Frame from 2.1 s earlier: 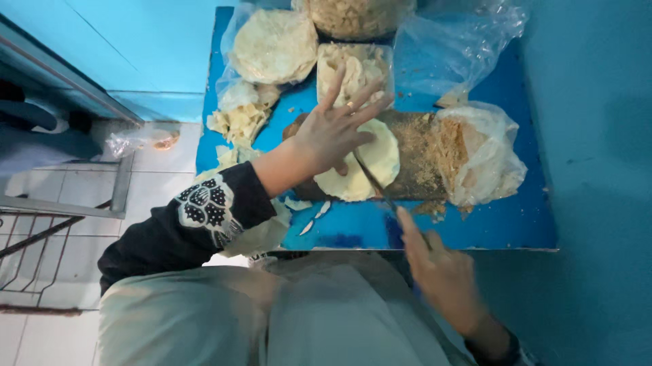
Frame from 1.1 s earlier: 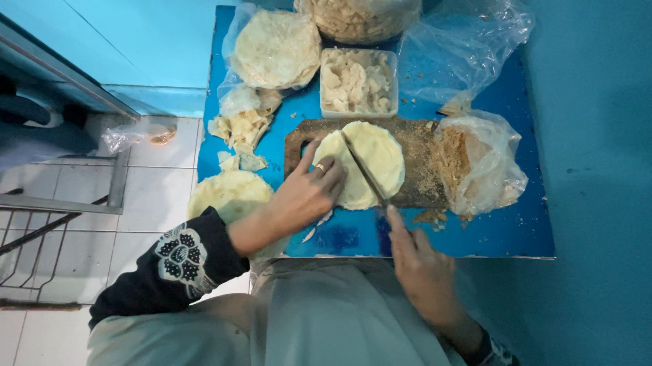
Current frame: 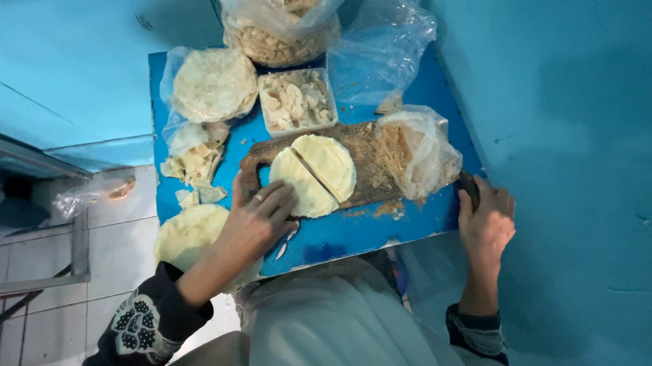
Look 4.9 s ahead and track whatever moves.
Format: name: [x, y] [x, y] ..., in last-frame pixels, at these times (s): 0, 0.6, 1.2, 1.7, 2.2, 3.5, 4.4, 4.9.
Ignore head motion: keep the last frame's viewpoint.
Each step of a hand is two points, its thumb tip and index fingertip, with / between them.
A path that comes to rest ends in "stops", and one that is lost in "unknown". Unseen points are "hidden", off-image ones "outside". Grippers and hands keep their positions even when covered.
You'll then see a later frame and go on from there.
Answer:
half-round stack of pastry wrappers: [328, 165] [328, 165] [332, 151] [349, 104] [335, 132] [316, 173] [318, 185] [324, 196]
left hand: [294, 227]/[294, 198] [288, 204]/[287, 181] [311, 218]/[310, 187] [313, 210]/[311, 182] [302, 154]/[324, 168] [319, 180]/[280, 91] [317, 183]/[320, 166] [324, 182]/[329, 184]
right hand: [462, 193]/[477, 178] [472, 169]/[487, 154] [354, 181]/[342, 166] [372, 73]/[367, 61] [354, 106]/[340, 90] [323, 149]/[312, 92] [334, 170]/[325, 112] [343, 173]/[335, 120]

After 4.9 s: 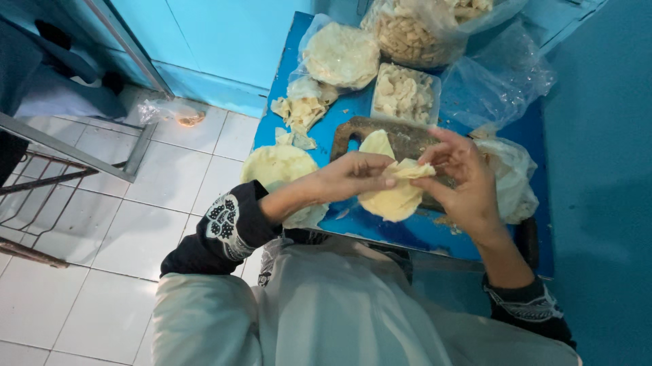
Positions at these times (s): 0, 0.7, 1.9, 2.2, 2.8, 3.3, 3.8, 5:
stack of cut pastry wrappers: [377, 146] [377, 146] [377, 146] [377, 146] [376, 164] [375, 172] [378, 172] [397, 172]
half-round stack of pastry wrappers: [394, 192] [400, 195] [400, 205] [381, 202] [375, 174] [376, 174] hidden hidden
left hand: [394, 182]/[394, 187] [387, 159]/[400, 175] [392, 209]/[412, 180] [376, 205]/[397, 175] [372, 150]/[381, 138] [379, 153]/[389, 146] [367, 163]/[385, 146] [379, 174]/[395, 142]
right hand: [413, 182]/[432, 131] [433, 185]/[443, 158] [413, 197]/[420, 124] [409, 195]/[409, 134] [391, 191]/[413, 155] [387, 188]/[399, 174] [386, 194]/[406, 190] [412, 154]/[428, 118]

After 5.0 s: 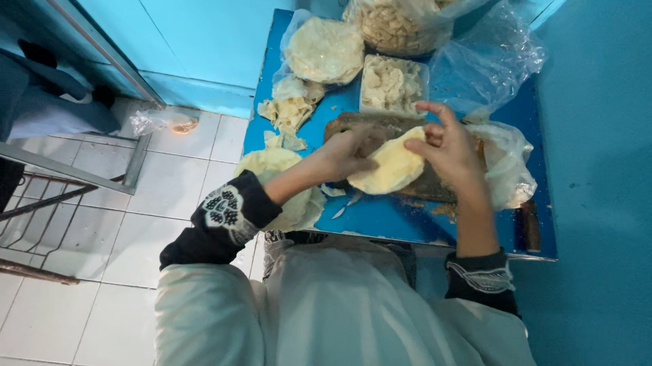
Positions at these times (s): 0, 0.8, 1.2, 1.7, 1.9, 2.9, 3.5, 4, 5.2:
kitchen knife with wooden handle: [529, 213] [525, 214] [567, 197] [412, 188] [403, 190] [400, 193] [398, 189] [396, 181] [418, 228]
left hand: [375, 166]/[388, 133] [375, 207]/[393, 172] [369, 215]/[382, 175] [362, 223]/[372, 180] [360, 224]/[372, 182] [354, 178]/[391, 160] [369, 172]/[399, 151] [361, 177]/[390, 164] [359, 166]/[387, 153]
right hand: [406, 144]/[419, 105] [516, 217]/[540, 203] [549, 221]/[570, 203] [415, 224]/[424, 194] [405, 234]/[414, 203] [399, 235]/[405, 205] [393, 232]/[398, 204] [391, 219]/[393, 192] [417, 262]/[417, 230]

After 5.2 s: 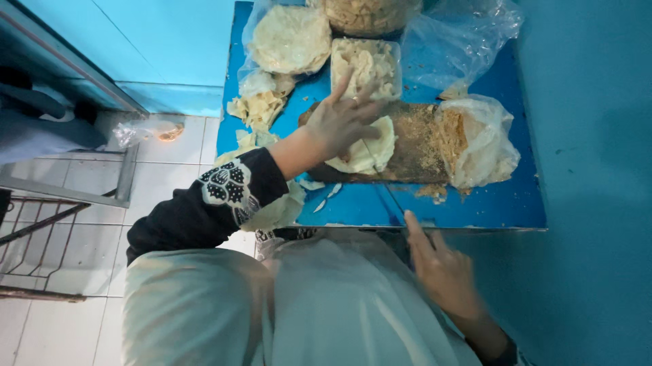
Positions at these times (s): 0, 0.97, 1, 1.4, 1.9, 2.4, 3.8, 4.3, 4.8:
kitchen knife with wooden handle: [400, 211] [521, 176] [520, 176] [516, 181] stops
stack of cut pastry wrappers: [367, 150] [358, 149] [358, 149] [355, 151] [362, 128] [369, 142] [421, 73] [426, 62] [444, 25]
clear plastic bag: [459, 47] [459, 47] [459, 47] [459, 47] [459, 47] [459, 47] [459, 47] [444, 40] outside
left hand: [345, 153]/[372, 137] [337, 164]/[333, 142] [338, 165]/[335, 143] [335, 169]/[345, 133] [354, 127]/[349, 98] [366, 151]/[350, 130] [419, 80]/[427, 58] [419, 70]/[423, 51] [447, 5]/outside
right hand: [411, 244]/[408, 213] [505, 185]/[525, 174] [502, 184]/[521, 171] [509, 180]/[531, 157] [511, 175]/[536, 154] [505, 184]/[529, 160] [521, 142]/[545, 112] [450, 25]/[451, 26] [466, 7]/[467, 5]

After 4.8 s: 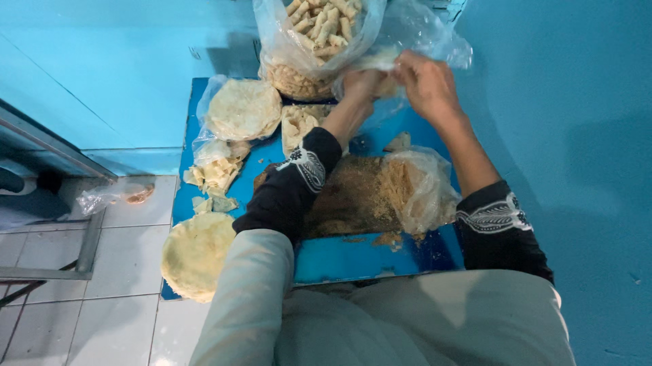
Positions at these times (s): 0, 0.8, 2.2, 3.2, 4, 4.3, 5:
stack of cut pastry wrappers: [386, 81] hidden [372, 102] stops
stack of round pastry wrappers: [203, 256] [203, 256] [233, 206] [211, 206] [252, 210] [241, 223] [265, 221]
clear plastic bag: [410, 56] [389, 93] stops
left hand: [387, 65]/[384, 59] [392, 110]/[393, 109] [263, 263]/[252, 245] [171, 257]/[235, 210] [214, 240]/[224, 229] [223, 218]/[270, 192] [294, 242]/[285, 210]
right hand: [400, 68]/[401, 66] [396, 101]/[395, 71] [281, 175]/[277, 181] [270, 212]/[269, 197] [288, 191]/[296, 181] [294, 259]/[273, 228] [307, 221]/[303, 217]

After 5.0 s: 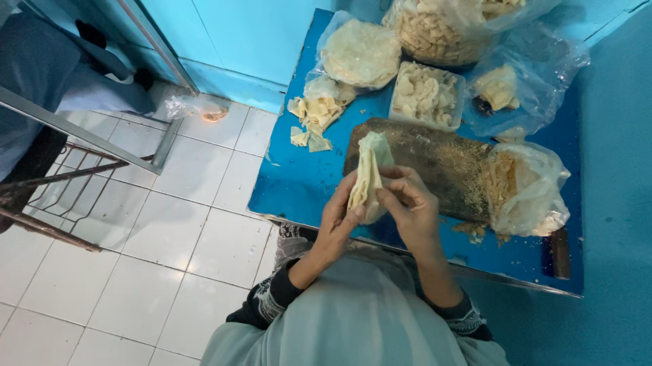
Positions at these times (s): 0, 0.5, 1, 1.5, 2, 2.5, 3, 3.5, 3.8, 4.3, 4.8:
stack of round pastry wrappers: [371, 176] [366, 180] [370, 181] [370, 182] [371, 188] [356, 208] [366, 207] [312, 199] [301, 199] [316, 204] [350, 198]
single thin round pastry wrapper: hidden hidden hidden hidden hidden [396, 205] [384, 204] [476, 182] [459, 136] [413, 160] [411, 162]
left hand: [362, 207]/[360, 174] [365, 204]/[355, 180] [365, 207]/[357, 181] [369, 212]/[358, 184] [361, 206]/[357, 192] [334, 198]/[328, 197] [351, 198]/[345, 191] [287, 187]/[287, 177] [276, 190]/[277, 179] [294, 194]/[294, 183] [322, 196]/[337, 188]
right hand: [381, 192]/[377, 187] [378, 204]/[376, 201] [377, 210]/[373, 202] [381, 201]/[378, 196] [403, 190]/[391, 182] [413, 190]/[408, 174] [396, 201]/[395, 192] [516, 180]/[510, 165] [443, 164]/[437, 154] [418, 199]/[408, 188] [360, 210]/[362, 201]

